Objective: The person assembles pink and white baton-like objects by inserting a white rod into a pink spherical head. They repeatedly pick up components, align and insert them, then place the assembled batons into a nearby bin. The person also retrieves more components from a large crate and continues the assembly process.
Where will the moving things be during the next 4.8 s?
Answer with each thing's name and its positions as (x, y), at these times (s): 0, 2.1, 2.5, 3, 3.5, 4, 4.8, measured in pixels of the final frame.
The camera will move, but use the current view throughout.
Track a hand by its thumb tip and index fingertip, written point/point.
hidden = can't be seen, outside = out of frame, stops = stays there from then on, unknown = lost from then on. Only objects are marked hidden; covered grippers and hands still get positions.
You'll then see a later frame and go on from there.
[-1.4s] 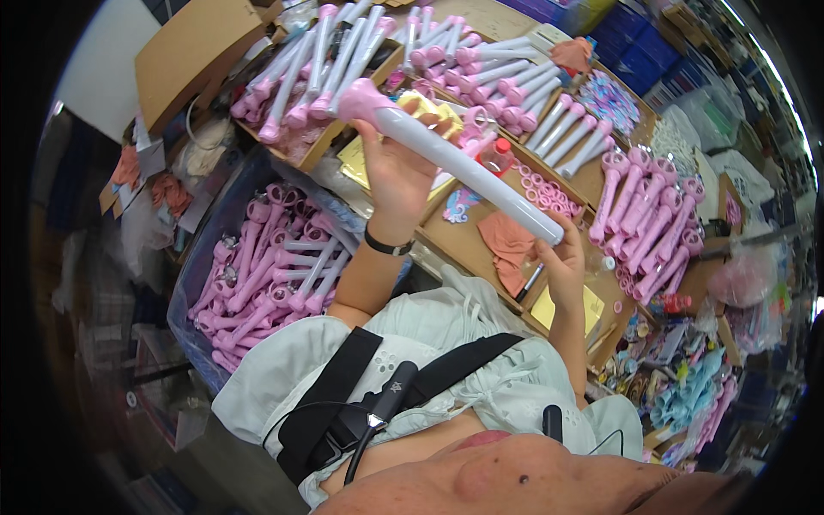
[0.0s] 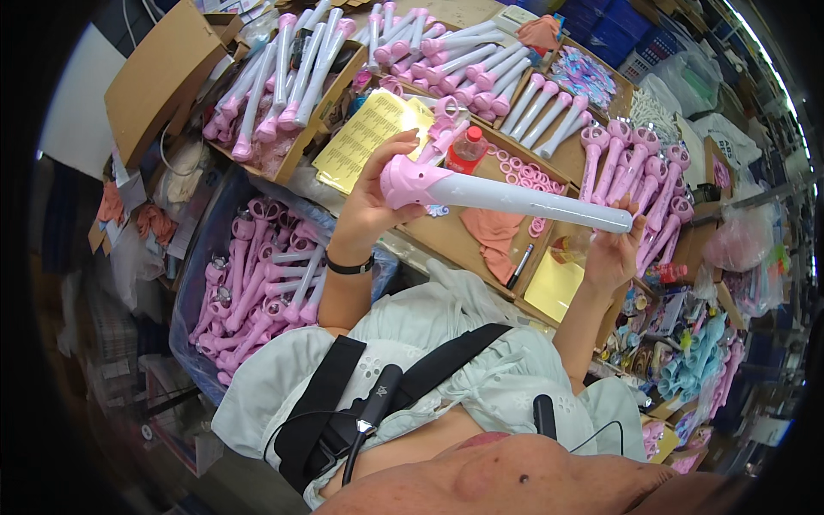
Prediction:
white baton with pink head: (502, 197) (474, 213) (500, 170) (567, 117) (560, 126) stops
left hand: (426, 217)/(411, 145) (471, 219)/(480, 179) (438, 186)/(447, 169) (401, 268)/(402, 261) (409, 265)/(408, 260) (342, 296)/(338, 296) (335, 320)/(318, 308)
right hand: (620, 237)/(642, 217) (498, 227)/(487, 227) (493, 240)/(493, 244) (545, 132)/(540, 151) (558, 154)/(561, 166) (532, 207)/(536, 209) (464, 246)/(465, 240)

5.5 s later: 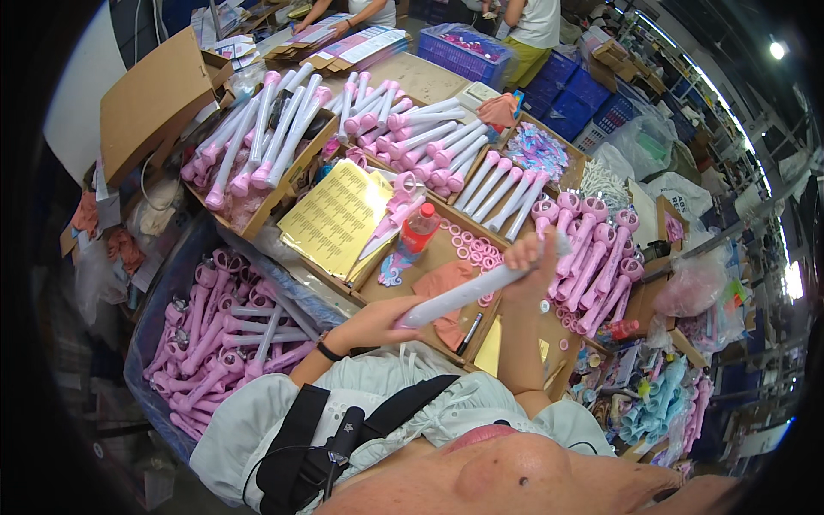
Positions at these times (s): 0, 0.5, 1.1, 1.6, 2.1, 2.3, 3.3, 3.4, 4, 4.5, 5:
white baton with pink head: (474, 288) (477, 262) (447, 282) (464, 285) (467, 285) (466, 285) (407, 285) (409, 291) (421, 309) (382, 296) (394, 311)
left hand: (420, 327)/(428, 303) (372, 267)/(393, 267) (421, 320)/(403, 271) (399, 307)/(389, 274) (386, 305)/(377, 275) (381, 304)/(369, 274) (375, 307)/(330, 247) (395, 313)/(330, 246) (429, 335)/(396, 278) (320, 220)/(340, 226) (340, 239)/(350, 253)
right hand: (552, 238)/(540, 232) (441, 263)/(439, 263) (450, 270)/(427, 272) (440, 283)/(424, 270) (424, 284)/(404, 275) (419, 284)/(403, 272) (490, 282)/(489, 267) (464, 288)/(456, 279) (409, 298)/(392, 293) (450, 315)/(429, 342) (445, 361)/(434, 362)

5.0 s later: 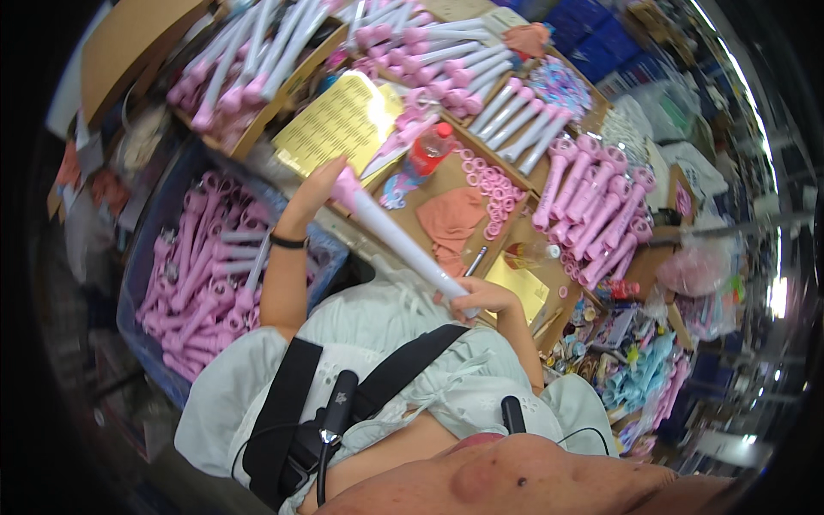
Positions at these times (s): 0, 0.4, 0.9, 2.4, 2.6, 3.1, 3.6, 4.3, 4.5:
white baton with pink head: (399, 242) (463, 235) (507, 114) (500, 108) stops
left hand: (342, 157)/(352, 173) (363, 196)/(381, 213) (417, 230)/(417, 229) (357, 166)/(359, 164) (356, 155)/(361, 155) (326, 139)/(330, 135) (327, 130)/(333, 125) (357, 184)/(358, 186) (352, 176)/(353, 179)
right hand: (449, 301)/(436, 299) (530, 233)/(477, 219) (483, 133)/(499, 132) (339, 238)/(335, 235) (338, 224)/(331, 225) (343, 240)/(338, 210) (350, 225)/(352, 210) (349, 221)/(349, 213) (343, 243)/(343, 225)

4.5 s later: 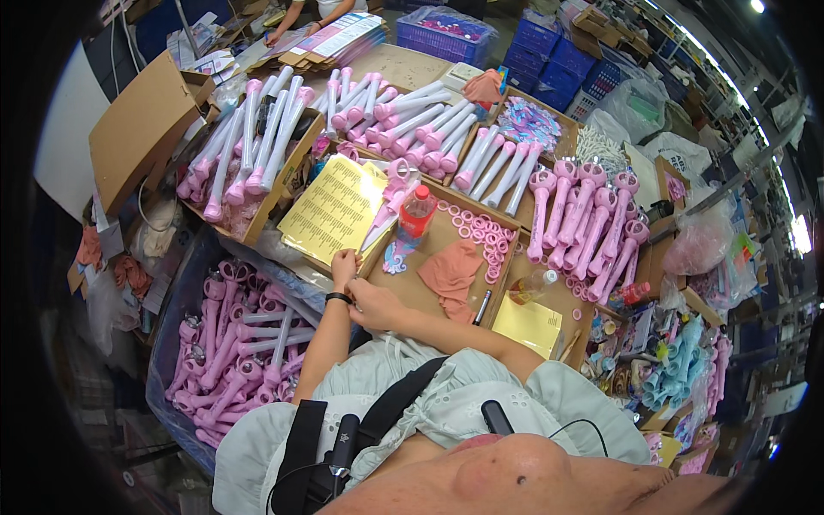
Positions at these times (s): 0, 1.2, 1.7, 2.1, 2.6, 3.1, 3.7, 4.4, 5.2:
white baton with pink head: (298, 318) (298, 318) (298, 318) (298, 318) (301, 313) (289, 270) (504, 273) (422, 249) (432, 244)
white baton with pink head: hidden hidden hidden hidden hidden (298, 246) (379, 278) (387, 270) (387, 270)
left hand: (354, 251)/(356, 253) (370, 255)/(367, 256) (362, 252)/(368, 254) (299, 303)/(294, 305) (311, 309)/(306, 312) (322, 287)/(319, 268) (395, 284)/(394, 270) (370, 238)/(354, 210) (347, 218)/(375, 216)
right hand: (353, 308)/(351, 292) (355, 305)/(351, 293) (349, 310)/(345, 297) (395, 309)/(390, 295) (414, 328)/(415, 318) (368, 316)/(366, 285) (485, 319)/(487, 307) (511, 304)/(512, 281) (563, 254)/(535, 260)

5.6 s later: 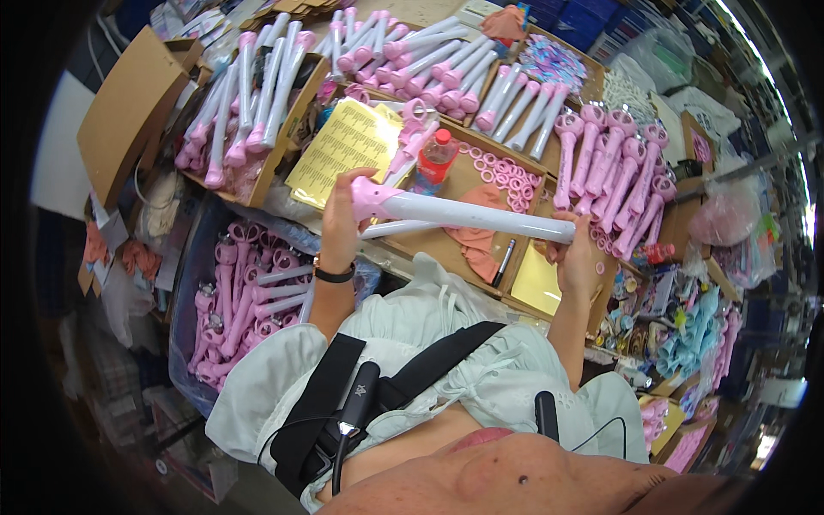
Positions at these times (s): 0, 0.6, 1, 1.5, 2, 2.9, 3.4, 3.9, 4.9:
white baton with pink head: (461, 214) (440, 217) (393, 210) (487, 171) (535, 111) (514, 104) stops
white baton with pink head: (409, 227) (409, 227) (409, 227) (409, 227) (409, 227) (399, 227) (390, 181) (421, 221) (405, 203)
left hand: (336, 177)/(374, 175) (289, 188)/(327, 172) (294, 168)/(311, 158) (449, 233)/(446, 210) (398, 194)/(426, 190) (400, 228)/(404, 217) (404, 191)/(394, 167) (382, 217)/(359, 154) (344, 201)/(338, 174)
right hand: (589, 216)/(554, 218) (558, 228)/(526, 212) (465, 249)/(470, 234) (478, 217)/(482, 201) (508, 151)/(522, 150) (478, 227)/(480, 222) (445, 256)/(445, 232) (535, 240)/(496, 240) (521, 216)/(499, 211)

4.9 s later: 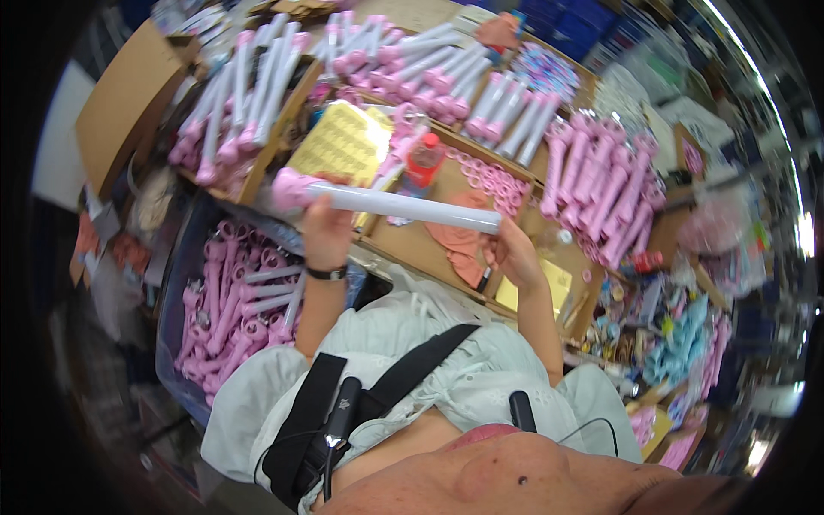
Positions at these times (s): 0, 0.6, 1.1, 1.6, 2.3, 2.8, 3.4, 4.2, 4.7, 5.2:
white baton with pink head: (390, 205) (461, 250) (420, 236) (430, 249) (455, 246) (525, 123) (514, 121) stops
white baton with pink head: (291, 309) (291, 309) (291, 309) (291, 309) (291, 309) (291, 309) (291, 309) (285, 307) (399, 264) (394, 261)
left hand: (330, 201)/(326, 174) (458, 278)/(461, 226) (427, 235)/(408, 204) (350, 210)/(360, 220) (375, 240)/(385, 255) (372, 252)/(383, 257) (315, 311)/(319, 312) (296, 338)/(289, 335) (357, 267)/(362, 255) (321, 263)/(313, 220)
right hand: (506, 221)/(484, 216) (450, 229)/(432, 229) (451, 239)/(436, 247) (513, 247)/(505, 260) (481, 238)/(476, 226) (493, 144)/(498, 152) (498, 161)/(514, 149) (419, 263)/(418, 254) (369, 277)/(370, 256) (494, 277)/(483, 266)

